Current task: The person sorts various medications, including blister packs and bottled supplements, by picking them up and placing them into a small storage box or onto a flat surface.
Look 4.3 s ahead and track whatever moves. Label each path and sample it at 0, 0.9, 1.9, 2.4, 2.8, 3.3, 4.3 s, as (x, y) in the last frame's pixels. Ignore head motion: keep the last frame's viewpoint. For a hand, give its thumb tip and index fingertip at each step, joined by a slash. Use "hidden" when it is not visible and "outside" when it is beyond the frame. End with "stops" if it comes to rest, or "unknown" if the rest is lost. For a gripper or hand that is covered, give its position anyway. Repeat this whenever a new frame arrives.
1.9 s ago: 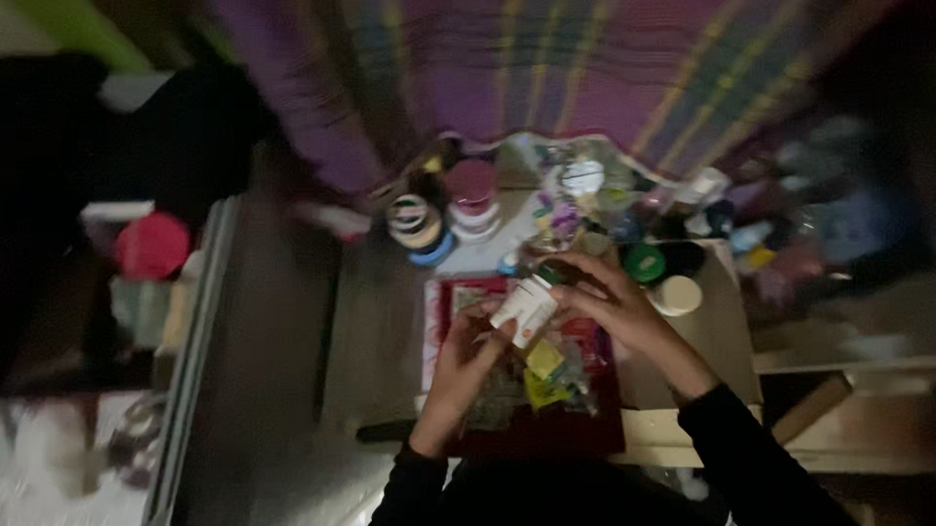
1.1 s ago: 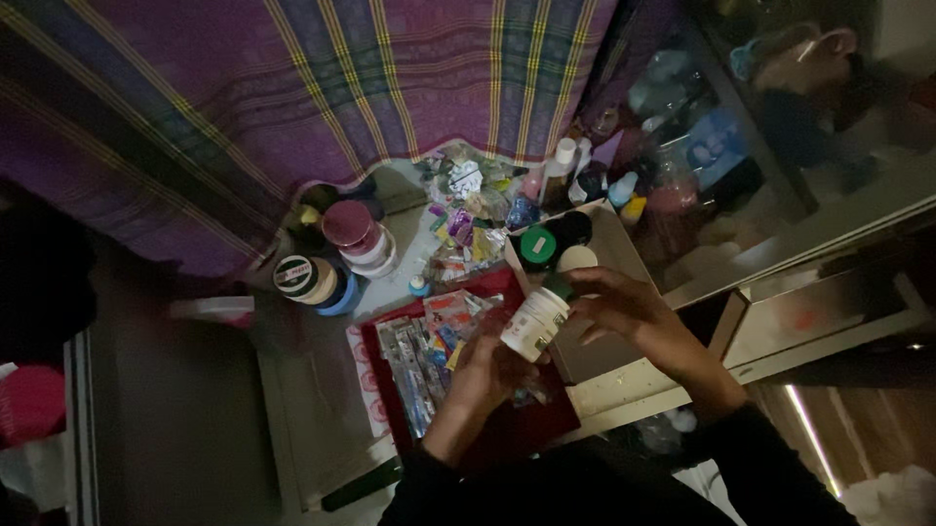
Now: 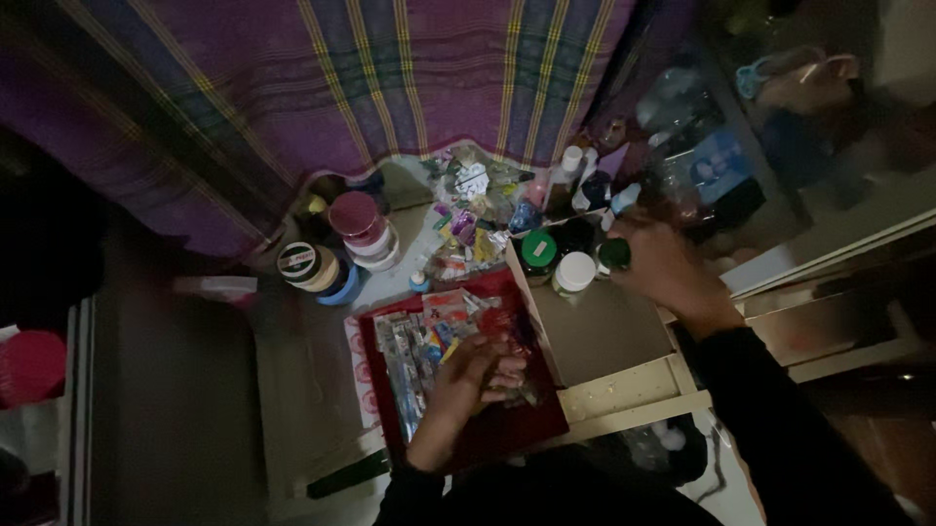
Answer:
small blue dropper bottle: (420, 282) (425, 279) (618, 224) hidden hidden hidden hidden
small clear plastic packet: hidden hidden hidden hidden hidden (346, 349) (478, 287)
left hand: (489, 346)/(501, 341) (479, 352)/(486, 338) (492, 348)/(496, 333) (474, 347)/(475, 334) (471, 352)/(478, 344) (334, 387)/(338, 371) (438, 314)/(442, 322)
right hand: (613, 270)/(611, 235) (437, 274)/(430, 259) (642, 210)/(632, 202) (611, 221)/(604, 218) (528, 230)/(529, 217) (344, 363)/(343, 352) (481, 304)/(492, 263)

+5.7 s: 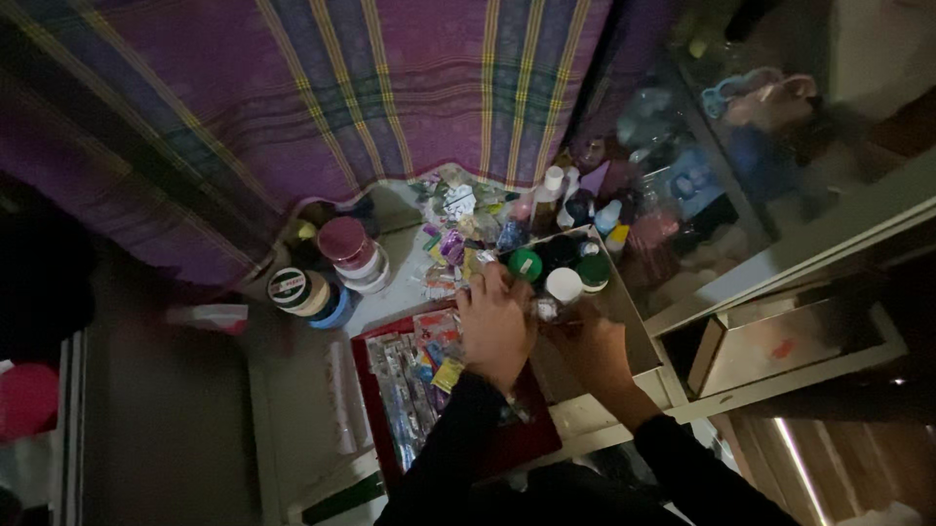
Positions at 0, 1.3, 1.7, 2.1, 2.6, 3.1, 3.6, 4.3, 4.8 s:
long white packet with red print: (344, 397) (345, 372) (406, 330) (524, 324) (573, 272) (569, 266) (584, 290) (569, 353) (567, 360)
left hand: (530, 314)/(523, 287) (360, 400)/(338, 375) (388, 390)/(371, 390) (503, 324)/(495, 318) (542, 285)/(545, 274) (530, 285)/(531, 268) (550, 304)/(555, 285) (538, 347)/(537, 331) (560, 366)/(551, 358)
right hand: (544, 329)/(560, 316) (483, 320)/(496, 317) (467, 349)/(468, 325) (548, 325)/(548, 308) (601, 274)/(597, 260) (584, 258)/(584, 252) (623, 299)/(618, 286) (614, 357)/(628, 359) (568, 358)/(571, 345)

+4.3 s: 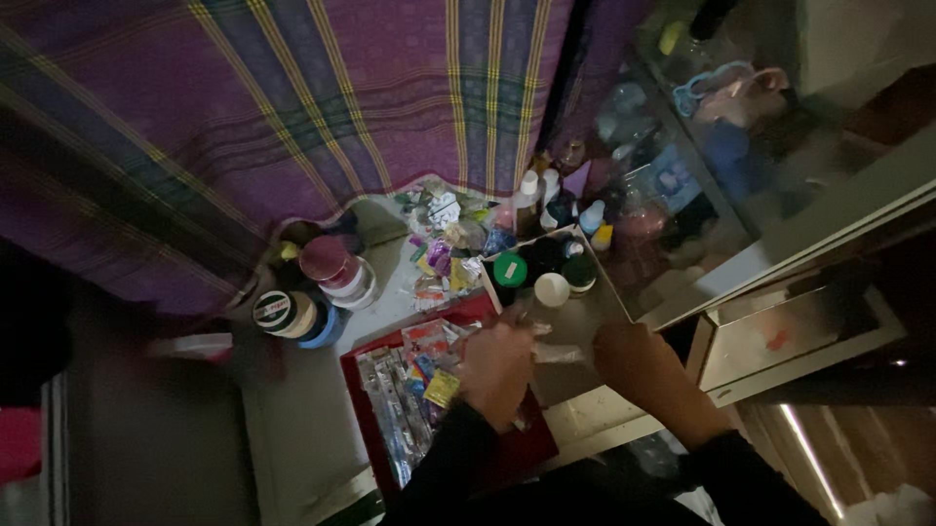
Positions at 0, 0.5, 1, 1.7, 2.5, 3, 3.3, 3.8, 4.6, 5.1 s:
long white packet with red print: (557, 354) (557, 360) (564, 346) (576, 323) (526, 296) (520, 291) (577, 349) (569, 342) (559, 333) (560, 320)
left hand: (526, 350)/(524, 334) (549, 367)/(541, 360) (572, 370)/(574, 358) (532, 325)/(510, 286) (530, 339)/(496, 298) (529, 336)/(494, 300) (530, 321)/(496, 290) (462, 320)/(438, 293) (330, 439)/(318, 419) (377, 391)/(369, 373)
right hand: (603, 353)/(617, 354) (558, 358)/(561, 344) (571, 325)/(570, 329) (576, 330)/(580, 302) (529, 296)/(520, 288) (517, 291)/(521, 293) (564, 354)/(580, 328) (554, 362)/(569, 350) (577, 346)/(573, 323) (555, 338)/(558, 327)

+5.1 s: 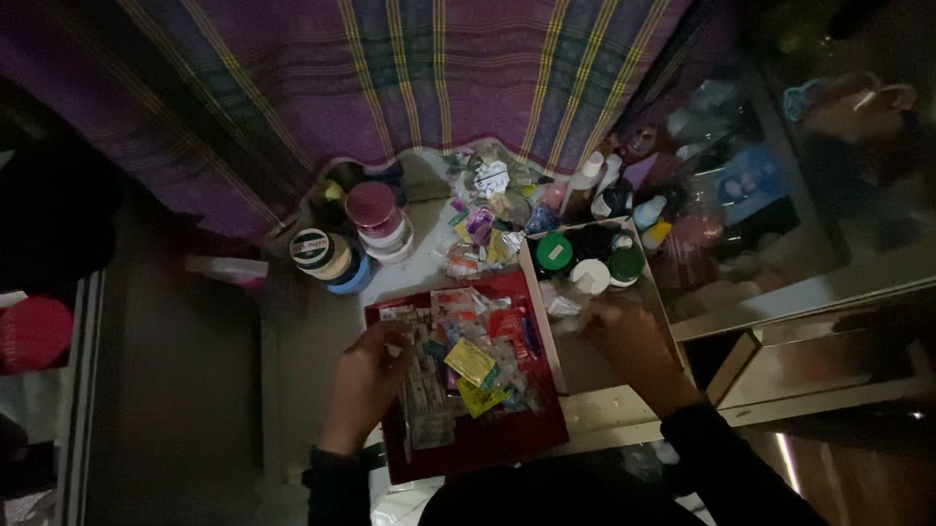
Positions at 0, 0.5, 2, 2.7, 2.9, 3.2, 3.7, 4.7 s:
dark green tube: (352, 463) (352, 463) (303, 468) (382, 316) (469, 290) hidden hidden (583, 311)
white and yellow ointment tube: hidden hidden (291, 408) (386, 317) (466, 291) (541, 282) (587, 274) (590, 306)
white ointment tube with dark print: hidden hidden (315, 401) (428, 323) (501, 308) (574, 306) (616, 326) (601, 344)
left hand: (409, 347)/(403, 328) (366, 429)/(358, 392) (302, 431)/(311, 419) (410, 317)/(396, 310) (470, 305)/(460, 281) (536, 291)/(531, 275) (598, 302)/(582, 282) (575, 323)/(565, 315)
right hand: (588, 333)/(593, 322) (454, 374)/(454, 361) (314, 424)/(325, 395) (432, 335)/(443, 309) (502, 321)/(512, 302) (579, 316)/(578, 304) (623, 334)/(623, 332) (607, 350)/(601, 336)

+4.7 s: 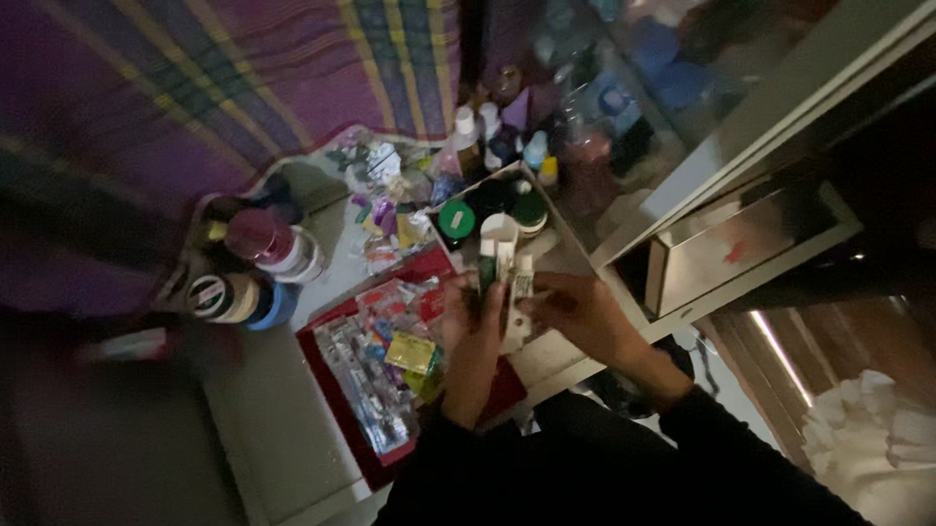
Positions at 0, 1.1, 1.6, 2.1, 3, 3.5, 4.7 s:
dark green tube: (487, 278) hidden (516, 270) (512, 282) stops
left hand: (495, 289)/(485, 284) (519, 292)/(515, 287) (512, 327)/(508, 331) (560, 329)/(532, 302) (560, 348)/(513, 325) (561, 352)/(520, 325) (562, 349)/(525, 336)
right hand: (526, 306)/(521, 293) (590, 300)/(574, 289) (539, 293)/(536, 285) (543, 301)/(542, 286) (548, 286)/(537, 270) (548, 284)/(531, 258) (546, 317)/(557, 311)

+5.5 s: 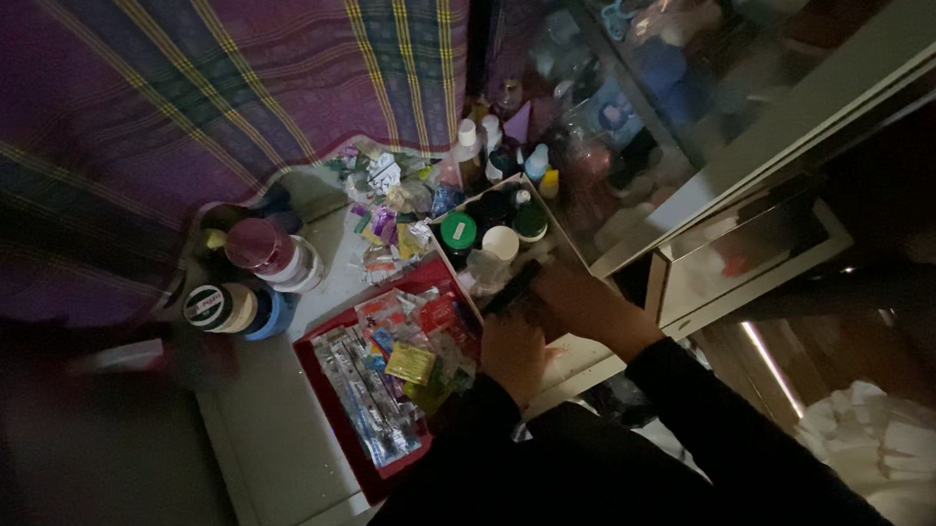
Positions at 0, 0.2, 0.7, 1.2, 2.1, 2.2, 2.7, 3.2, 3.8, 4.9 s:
stack of silver blister strips: (366, 396) (366, 396) (366, 396) (350, 406) (369, 395) (383, 388) (394, 391) (391, 384) (481, 343) (546, 301)
left hand: (566, 353)/(539, 324) (565, 360)/(533, 336) (389, 368)/(373, 363) (383, 399)/(336, 406) (389, 390)/(362, 377) (402, 383)/(373, 361) (359, 373)/(410, 348) (364, 370)/(419, 340) (466, 304)/(481, 306) (516, 312)/(513, 310)
right hand: (539, 303)/(537, 290) (541, 319)/(533, 283) (502, 327)/(501, 325) (457, 390)/(450, 383) (414, 366)/(413, 331) (411, 366)/(413, 335) (431, 371)/(428, 338) (432, 384)/(421, 345) (512, 318)/(500, 279) (572, 302)/(585, 291)

